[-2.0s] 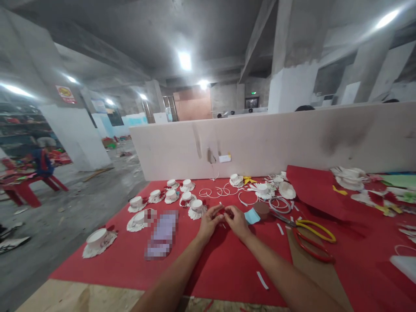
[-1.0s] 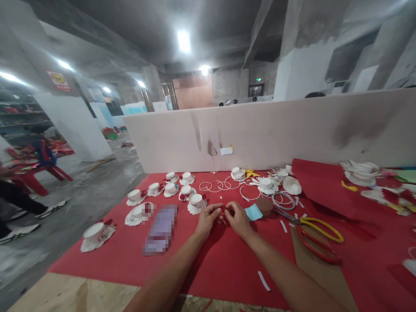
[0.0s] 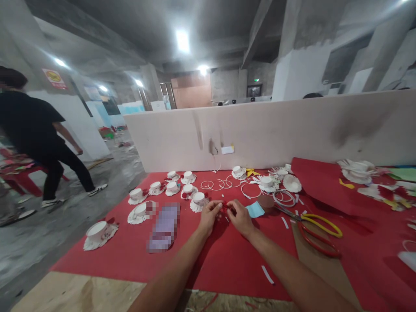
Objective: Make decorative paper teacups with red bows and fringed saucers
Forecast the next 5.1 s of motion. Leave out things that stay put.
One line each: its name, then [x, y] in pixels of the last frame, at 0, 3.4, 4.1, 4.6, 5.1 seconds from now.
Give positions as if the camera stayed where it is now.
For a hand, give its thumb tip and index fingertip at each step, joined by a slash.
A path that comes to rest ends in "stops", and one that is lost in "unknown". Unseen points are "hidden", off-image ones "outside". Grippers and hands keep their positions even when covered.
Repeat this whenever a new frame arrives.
left hand: [223, 204]/[223, 204] [226, 207]/[225, 209] [227, 208]/[226, 211] [229, 211]/[229, 213] [231, 219]/[232, 221]
right hand: [229, 209]/[226, 208] [263, 236]/[262, 242] [287, 264]/[278, 265] [268, 242]/[263, 240] [267, 243]/[265, 239]

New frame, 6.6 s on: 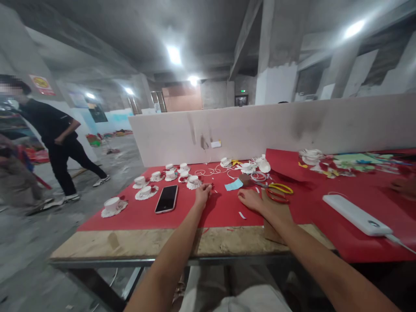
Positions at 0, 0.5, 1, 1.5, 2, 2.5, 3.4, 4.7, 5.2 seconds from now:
light blue paper piece: [234, 185] [234, 185] [234, 185] [234, 185] [234, 185] [234, 185] [224, 188] [223, 186] [229, 183]
right hand: [237, 196]/[238, 194] [218, 190]/[216, 187] [221, 191]/[220, 191] [220, 190]/[219, 189] [220, 192]/[219, 192] [221, 189]/[220, 189] [227, 189]/[226, 191] [226, 192]/[228, 191] [224, 190]/[230, 188]

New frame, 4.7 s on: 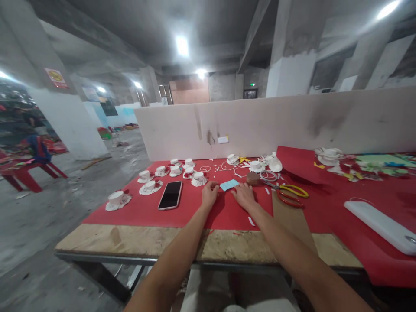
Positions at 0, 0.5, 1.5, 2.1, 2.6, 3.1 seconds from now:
light blue paper piece: [229, 185] [236, 181] [229, 187] [239, 192] [234, 194] [221, 186]
right hand: [233, 191]/[235, 190] [231, 189]/[237, 187] [234, 190]/[233, 189] [252, 218]/[253, 215] [235, 192]/[230, 185] [222, 182]/[221, 182]

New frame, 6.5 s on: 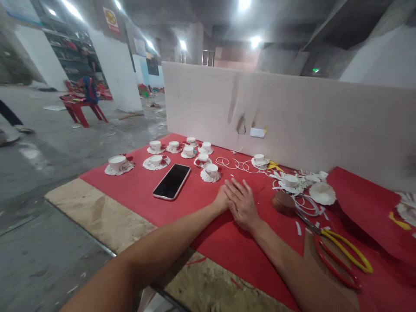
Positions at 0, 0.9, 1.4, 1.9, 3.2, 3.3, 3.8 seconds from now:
small red ribbon bow: hidden [242, 187] [242, 189] [243, 189] [242, 188] [242, 188] [233, 178]
light blue paper piece: hidden [242, 204] [242, 204] [242, 204] [242, 204] [242, 204] [236, 198]
right hand: [231, 198]/[225, 185] [248, 191]/[246, 187] [245, 192]/[244, 193] [245, 193]/[244, 191] [245, 193]/[243, 194] [244, 193]/[241, 194] [241, 198]/[241, 199]

